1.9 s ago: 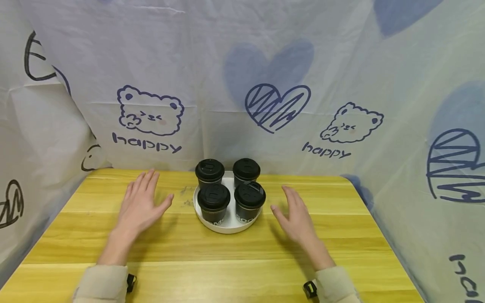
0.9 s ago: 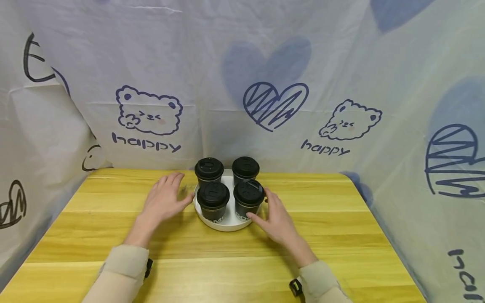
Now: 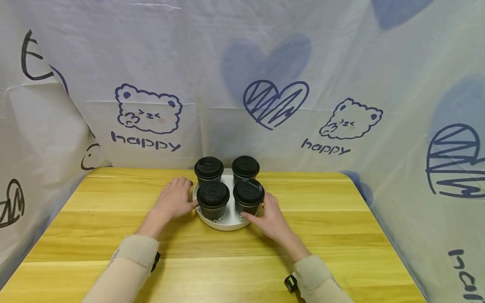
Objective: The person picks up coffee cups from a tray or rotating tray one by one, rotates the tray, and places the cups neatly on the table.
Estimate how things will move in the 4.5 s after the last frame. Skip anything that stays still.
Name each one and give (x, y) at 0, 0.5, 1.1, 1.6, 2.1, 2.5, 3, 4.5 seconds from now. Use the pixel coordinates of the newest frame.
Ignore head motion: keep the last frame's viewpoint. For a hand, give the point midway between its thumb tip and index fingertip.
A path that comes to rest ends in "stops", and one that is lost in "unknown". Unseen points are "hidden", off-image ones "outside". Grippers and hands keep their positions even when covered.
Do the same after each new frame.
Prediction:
black lidded coffee cup: (248, 198) (247, 198) (247, 198) (247, 198) (250, 196) (255, 191) (266, 186) (307, 180)
right hand: (247, 199) (244, 198) (244, 196) (244, 197) (247, 194) (251, 189) (261, 186) (299, 180)

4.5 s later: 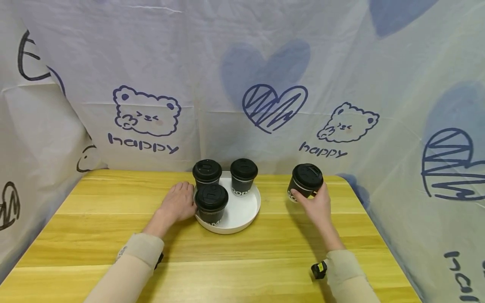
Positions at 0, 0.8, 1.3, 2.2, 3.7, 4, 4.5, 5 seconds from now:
black lidded coffee cup: (305, 183) (325, 188) (331, 190) stops
right hand: (298, 182) (318, 187) (323, 188) (324, 188) (311, 170) (296, 172) (276, 178) (260, 187)

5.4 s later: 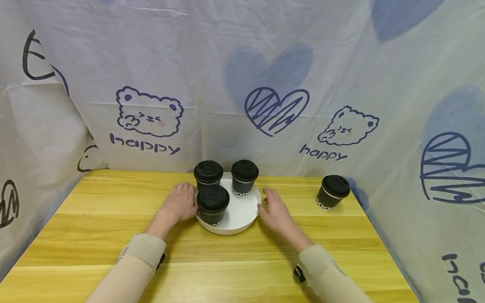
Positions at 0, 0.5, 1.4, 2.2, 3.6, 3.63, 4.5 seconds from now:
black lidded coffee cup: (244, 178) (244, 178) (245, 178) (247, 181) (250, 185) (250, 185) (251, 189)
black lidded coffee cup: (208, 176) (208, 176) (208, 175) (211, 174) (216, 172) (216, 172) (221, 171)
black lidded coffee cup: (213, 205) (213, 205) (212, 205) (210, 203) (206, 199) (205, 198) (204, 194)

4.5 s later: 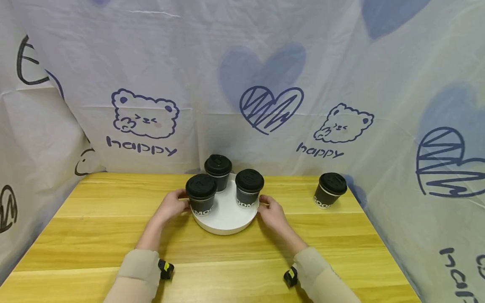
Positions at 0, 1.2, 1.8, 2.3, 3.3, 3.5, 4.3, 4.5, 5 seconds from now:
black lidded coffee cup: (249, 189) (249, 193) (248, 195) (248, 197) (246, 200) stops
black lidded coffee cup: (218, 172) (223, 172) (226, 171) (229, 171) (233, 172) stops
black lidded coffee cup: (202, 194) (201, 189) (201, 187) (202, 185) (205, 181) stops
right hand: (257, 199) (256, 202) (258, 197) (256, 197) (257, 201) (256, 199) (248, 199) stops

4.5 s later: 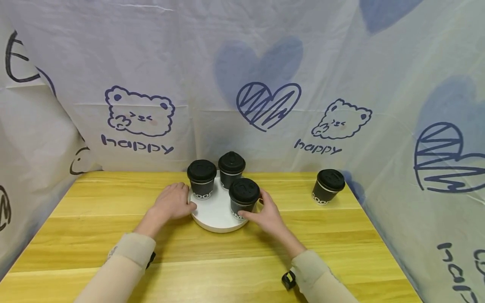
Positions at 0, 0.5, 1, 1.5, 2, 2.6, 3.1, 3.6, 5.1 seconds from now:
black lidded coffee cup: (243, 199) (244, 198) (244, 198) (244, 198) (245, 197) (250, 193) (259, 188) (269, 187) (291, 186)
right hand: (246, 196) (243, 196) (242, 195) (242, 195) (242, 194) (247, 191) (256, 187) (265, 184) (286, 184)

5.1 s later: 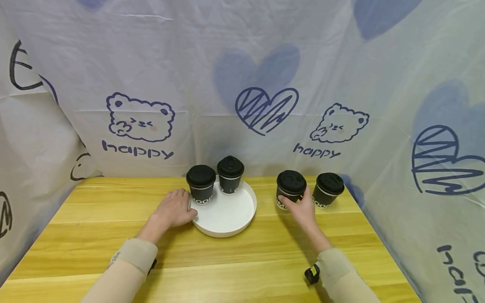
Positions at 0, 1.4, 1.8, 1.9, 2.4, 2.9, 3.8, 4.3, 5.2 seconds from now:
black lidded coffee cup: (290, 189) (301, 189) stops
right hand: (285, 187) (297, 185) (298, 187) (298, 187) (300, 190) (307, 196) (282, 180) (259, 183) (253, 191)

